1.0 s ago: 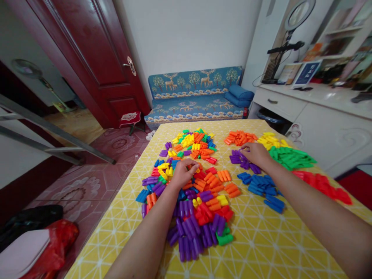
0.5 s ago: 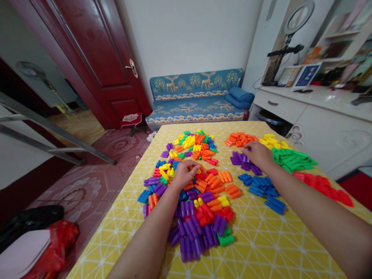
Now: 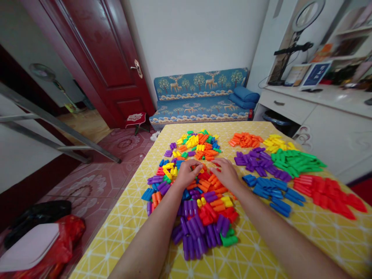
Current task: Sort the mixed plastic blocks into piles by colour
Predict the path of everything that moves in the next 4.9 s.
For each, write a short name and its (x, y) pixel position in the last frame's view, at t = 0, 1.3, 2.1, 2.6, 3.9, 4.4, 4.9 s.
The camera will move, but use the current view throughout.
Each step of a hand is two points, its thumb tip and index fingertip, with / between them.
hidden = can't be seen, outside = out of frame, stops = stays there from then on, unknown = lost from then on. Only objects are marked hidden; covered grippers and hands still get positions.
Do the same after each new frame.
pile of mixed-colour plastic blocks: (193, 194) (197, 191) (193, 181) (194, 186) (197, 185) (193, 185) (194, 184)
left hand: (203, 165)/(203, 167) (212, 136)/(208, 132) (199, 137)/(196, 137) (197, 141)/(194, 134) (210, 148)/(211, 146) (185, 143)/(181, 137) (194, 145)/(190, 142)

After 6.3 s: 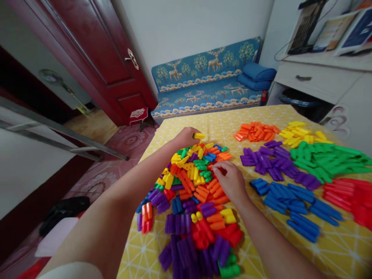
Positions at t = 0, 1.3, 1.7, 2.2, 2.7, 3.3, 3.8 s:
pile of mixed-colour plastic blocks: (191, 201) (194, 204) (195, 207) (194, 209) (193, 209) (197, 204) (195, 207)
left hand: (198, 141)/(201, 138) (182, 155)/(182, 147) (181, 161)/(181, 150) (181, 160)/(181, 150) (182, 160)/(181, 150) (184, 164)/(182, 149) (178, 159)/(182, 158)
right hand: (216, 168)/(212, 169) (207, 167)/(213, 154) (214, 171)/(212, 161) (238, 177)/(227, 169) (231, 172)/(227, 169) (207, 165)/(213, 153) (201, 185)/(187, 173)

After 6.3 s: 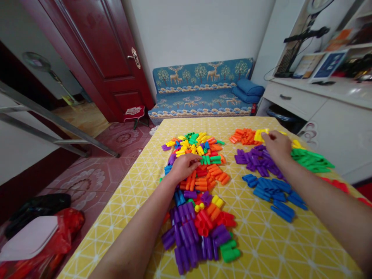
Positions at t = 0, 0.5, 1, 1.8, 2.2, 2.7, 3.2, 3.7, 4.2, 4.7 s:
bunch of yellow plastic blocks: (262, 136) (281, 139) (281, 139) (281, 139) (281, 139) (281, 139) (281, 139) hidden hidden hidden
green plastic block: (215, 160) (215, 160) (215, 160) (209, 167) (209, 167) (211, 168) (211, 169) (207, 172) (209, 168) (210, 168)
green plastic block: (205, 160) (205, 160) (205, 160) (201, 162) (201, 161) (201, 168) (200, 170) (204, 166) stops
left hand: (199, 164)/(202, 159) (199, 164)/(202, 159) (199, 164)/(202, 159) (198, 166)/(202, 157) (199, 160)/(199, 161) (202, 163)/(198, 165) (203, 165)/(200, 165) (204, 167)/(202, 165) (199, 168)/(207, 162) (197, 168)/(207, 162)
right hand: (263, 135)/(263, 139) (280, 136)/(290, 138) (272, 133)/(273, 127) (209, 169)/(206, 162) (208, 168)/(208, 163) (207, 167)/(210, 166) (205, 169)/(208, 163) (201, 172)/(202, 162) (205, 168)/(207, 163) (205, 168)/(206, 164)

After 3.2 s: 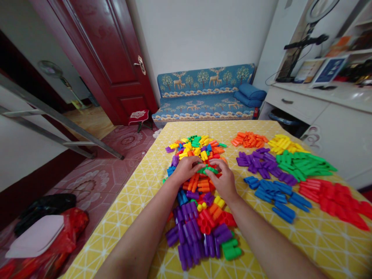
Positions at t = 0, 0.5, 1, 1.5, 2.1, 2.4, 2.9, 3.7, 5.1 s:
green plastic block: (213, 170) (209, 173) (211, 169) (212, 169) (212, 170) (212, 170) (212, 170) (213, 167) (212, 160)
left hand: (205, 166)/(203, 166) (207, 168)/(205, 166) (201, 169)/(209, 163) (199, 169)/(209, 164) (194, 169)/(209, 163) (195, 166)/(208, 164) (198, 163)/(207, 158) (203, 165)/(207, 163) (203, 168)/(206, 160)

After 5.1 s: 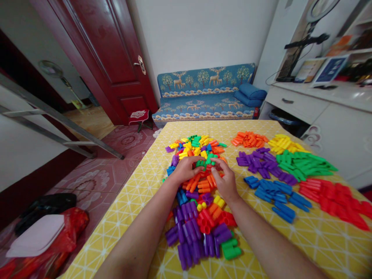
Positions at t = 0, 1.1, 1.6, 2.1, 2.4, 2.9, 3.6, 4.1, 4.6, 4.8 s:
green plastic block: (212, 160) (214, 162) (229, 149) (301, 157) (300, 160) hidden hidden hidden hidden hidden
green plastic block: (201, 164) (201, 165) (201, 165) (201, 164) (201, 164) (202, 166) (200, 164) (203, 167) (264, 142) (302, 149)
right hand: (213, 168)/(211, 161) (214, 166)/(219, 160) (230, 154)/(231, 153) (305, 154)/(312, 158) (245, 159)/(244, 154) (209, 174)/(208, 161) (208, 176)/(201, 168) (207, 176)/(205, 171) (260, 148)/(266, 149) (289, 152)/(298, 154)

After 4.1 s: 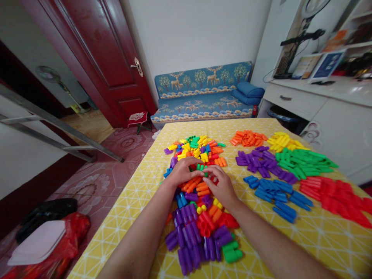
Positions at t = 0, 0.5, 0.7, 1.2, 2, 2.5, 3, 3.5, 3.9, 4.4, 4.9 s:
green plastic block: (202, 169) (262, 142) (301, 147) (303, 156) hidden hidden hidden hidden hidden hidden hidden
left hand: (205, 174)/(204, 164) (203, 171)/(203, 166) (202, 170)/(203, 167) (196, 163)/(200, 160) (198, 168)/(199, 163) (199, 167)/(196, 167) (198, 168)/(196, 163) (198, 168)/(200, 160) (199, 167)/(199, 163) stops
right hand: (206, 177)/(204, 172) (259, 147)/(264, 148) (287, 150)/(297, 152) (240, 154)/(240, 150) (208, 177)/(204, 169) (207, 178)/(204, 169) (205, 179)/(204, 169) (208, 177)/(204, 173) stops

